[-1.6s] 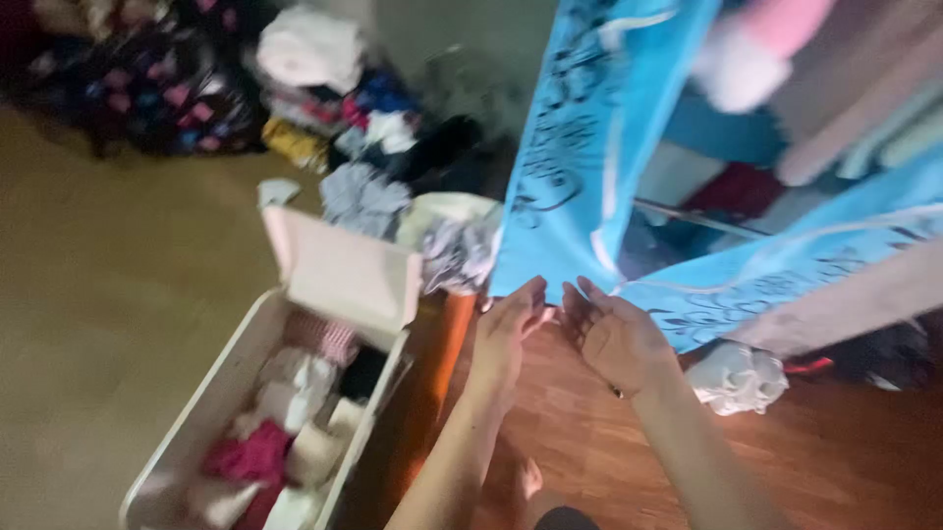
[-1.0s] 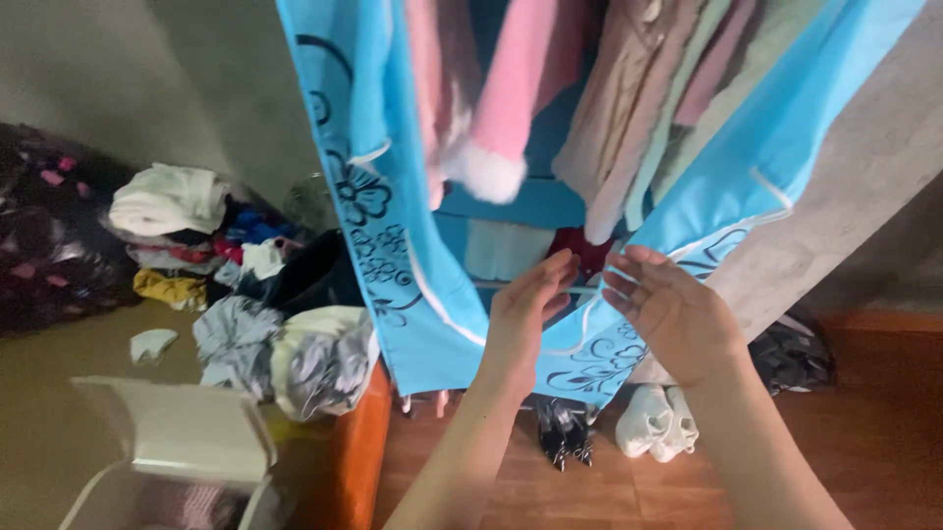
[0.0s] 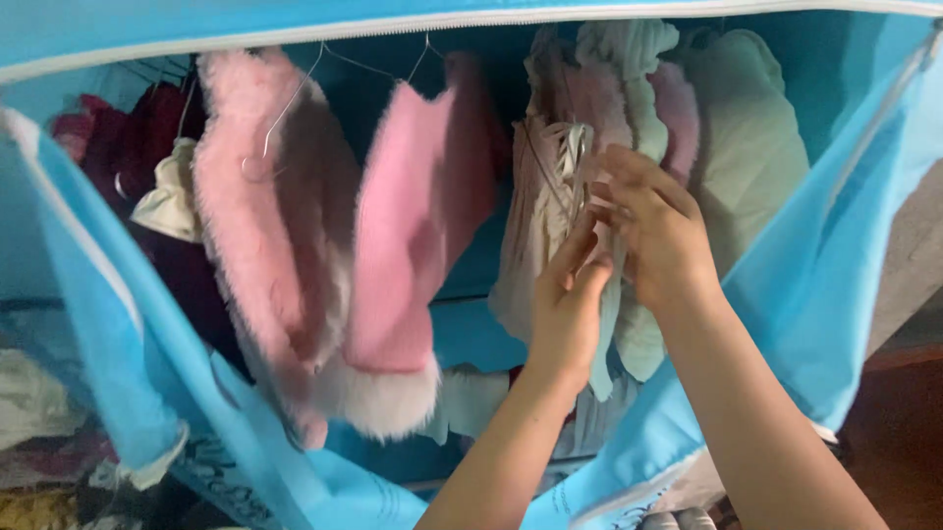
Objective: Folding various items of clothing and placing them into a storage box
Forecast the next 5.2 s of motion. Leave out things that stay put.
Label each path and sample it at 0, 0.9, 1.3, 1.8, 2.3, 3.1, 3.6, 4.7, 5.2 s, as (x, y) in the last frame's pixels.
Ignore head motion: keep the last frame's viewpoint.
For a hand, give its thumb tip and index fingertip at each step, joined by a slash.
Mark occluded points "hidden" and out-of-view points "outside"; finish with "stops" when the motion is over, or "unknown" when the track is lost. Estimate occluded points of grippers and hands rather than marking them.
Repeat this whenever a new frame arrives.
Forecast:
white smocked strappy top: (547, 206) (530, 217) (531, 212) (539, 242) (545, 284) outside outside outside outside
metal wire hanger: (575, 165) (549, 119) (560, 109) (580, 124) (609, 173) outside outside hidden hidden
left hand: (606, 261)/(599, 209) (571, 165)/(559, 131) (584, 160)/(565, 116) (612, 196)/(588, 150) (632, 317)/(625, 272) outside outside unknown
right hand: (623, 184)/(612, 152) (560, 129)/(545, 122) (572, 115)/(557, 104) (593, 153)/(574, 138) (634, 276)/(609, 252) outside outside unknown

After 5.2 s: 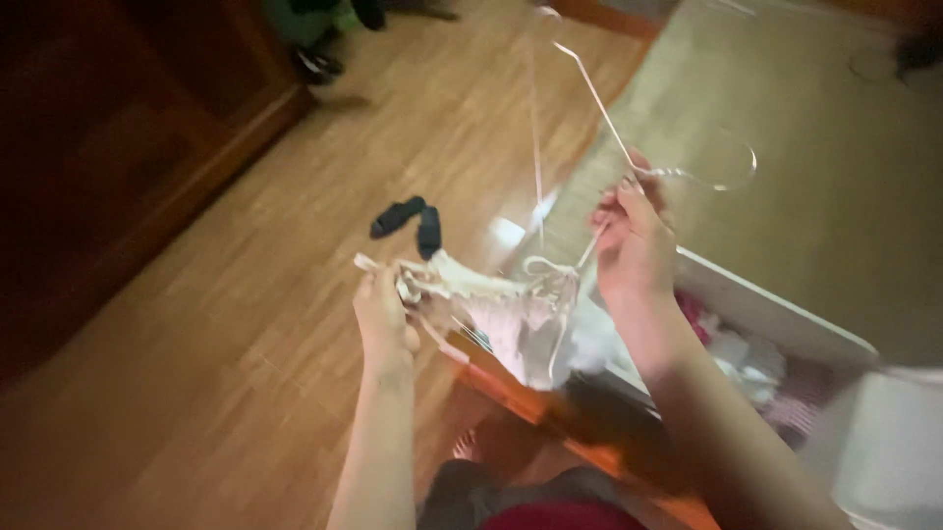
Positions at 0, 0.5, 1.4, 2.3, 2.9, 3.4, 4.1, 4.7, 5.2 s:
white smocked strappy top: (501, 317) (430, 290) (445, 287) (433, 275) (474, 237) (485, 257) (616, 284) (767, 384) (790, 451)
metal wire hanger: (626, 177) (599, 164) (510, 270) hidden hidden hidden hidden hidden hidden
left hand: (392, 264)/(402, 265) (351, 281)/(360, 278) (423, 275)/(423, 270) (376, 241)/(374, 234) (409, 208)/(402, 197) (450, 168)/(464, 121) (691, 174)/(725, 88) (806, 350)/(828, 326) (900, 373)/(925, 358)
right hand: (624, 184)/(632, 157) (590, 163)/(588, 166) (520, 285)/(517, 285) (496, 253)/(492, 237) (567, 162)/(561, 159) (620, 182)/(609, 157) (703, 200)/(703, 158) outside outside/(910, 392)

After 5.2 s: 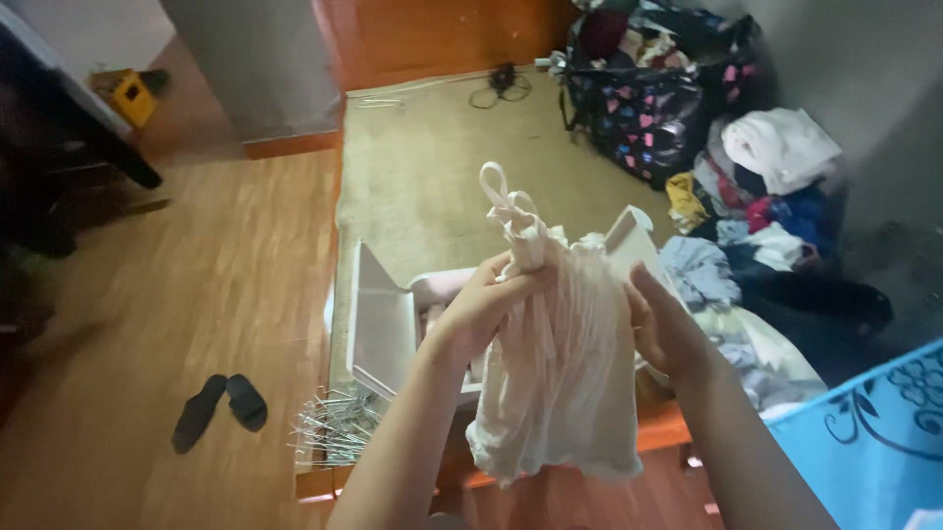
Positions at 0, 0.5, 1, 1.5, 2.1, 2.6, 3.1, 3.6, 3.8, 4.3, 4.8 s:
white smocked strappy top: (560, 353) (578, 346) (576, 339) (566, 368) (568, 378) (577, 365) (567, 376) (565, 358) (569, 346) (551, 357) (562, 359)
left hand: (545, 278)/(556, 262) (551, 283)/(569, 276) (534, 281)/(518, 243) (519, 312)/(545, 285) (512, 354)/(542, 319) (519, 316)/(526, 314) (519, 295)/(537, 300) (504, 313)/(517, 281) (503, 295)/(518, 270) (552, 251)/(599, 229) (581, 289)/(589, 229)
right hand: (641, 268)/(590, 277) (660, 311)/(625, 298) (664, 323)/(666, 303) (637, 381)/(638, 333) (659, 393)/(646, 351) (694, 363)/(697, 348) (665, 340)/(652, 332) (662, 368)/(669, 331) (670, 348)/(666, 324) (592, 307)/(569, 315) (581, 316)/(587, 280)

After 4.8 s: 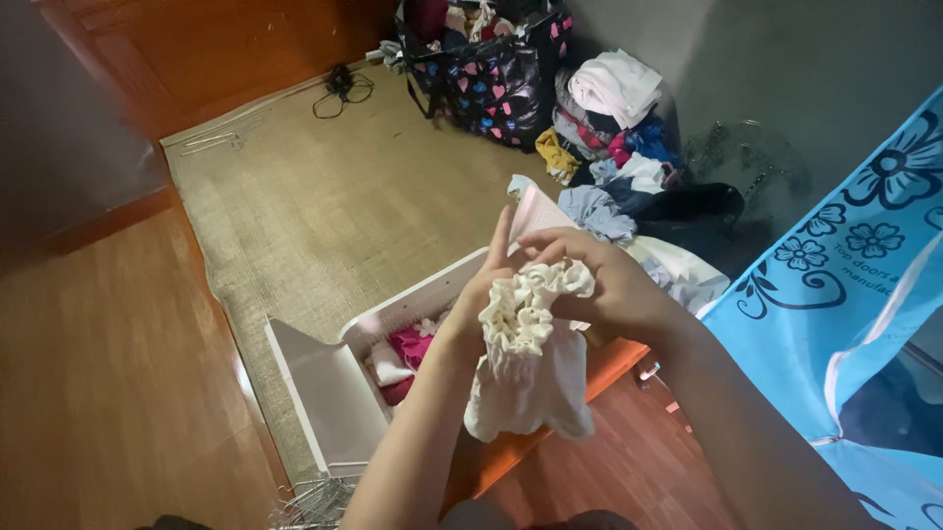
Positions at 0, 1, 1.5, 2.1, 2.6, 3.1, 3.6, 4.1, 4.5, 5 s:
white smocked strappy top: (530, 350) (512, 344) (498, 289) (509, 301) (508, 313) (530, 316) (512, 325) (513, 321) (519, 317) (522, 328)
left hand: (524, 275)/(509, 212) (506, 312)/(517, 288) (546, 340)/(518, 309) (552, 349)/(539, 339) (454, 292)/(510, 280) (482, 279)/(537, 297) (468, 275)/(519, 271) (478, 289)/(538, 292) (454, 319)/(478, 312) (451, 298)/(510, 274)
right hand: (540, 307)/(533, 269) (515, 303)/(504, 273) (505, 267)/(517, 239) (516, 248)/(551, 231) (511, 340)/(527, 315) (507, 349)/(497, 327) (514, 331)/(501, 313) (530, 347)/(496, 292) (555, 292)/(550, 259) (516, 314)/(503, 281)

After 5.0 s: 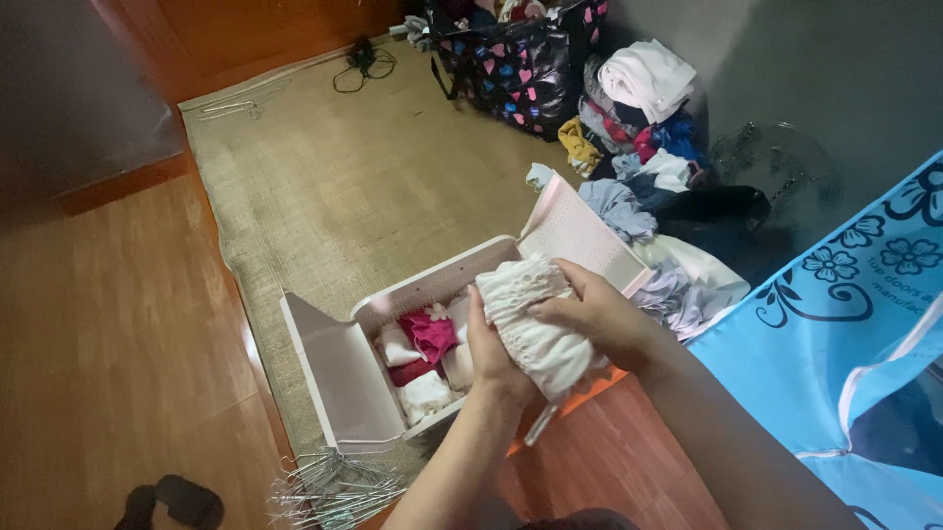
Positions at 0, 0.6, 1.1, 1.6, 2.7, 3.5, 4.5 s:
white smocked strappy top: (539, 324) (538, 323) (521, 318) (498, 309) (548, 309) (554, 290) (492, 276)
left hand: (468, 286)/(531, 268) (471, 292)/(543, 271) (457, 303)/(510, 275) (451, 312)/(512, 282) (510, 321)/(539, 278) (520, 298)/(546, 260) (453, 290)/(485, 247)
right hand: (536, 309)/(524, 275) (542, 302)/(556, 261) (537, 306)/(519, 269) (489, 351)/(515, 275) (557, 351)/(553, 266) (565, 335)/(560, 247) (504, 311)/(492, 236)

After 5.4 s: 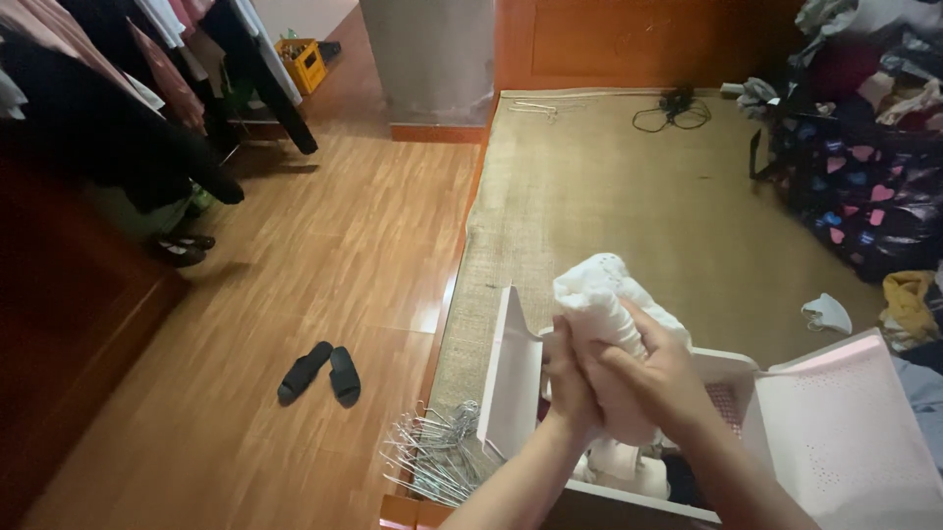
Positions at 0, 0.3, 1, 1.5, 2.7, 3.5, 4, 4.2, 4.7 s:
white smocked strappy top: (616, 331) (611, 331) (614, 319) (611, 321) (626, 342) (640, 361) (632, 387) (637, 408) (685, 428)
left hand: (551, 318)/(614, 303) (562, 300)/(621, 296) (599, 296)/(618, 291) (606, 302)/(604, 283) (623, 311)/(625, 305) (642, 338)/(642, 324) (637, 370)/(636, 355) (643, 391)/(638, 378) (630, 397)/(615, 394)
right hand: (604, 350)/(608, 298) (622, 314)/(619, 285) (635, 293)/(642, 268) (665, 301)/(642, 292) (669, 325)/(634, 320) (690, 313)/(664, 310) (647, 371)/(649, 358) (644, 405)/(652, 384) (692, 422)/(702, 409)

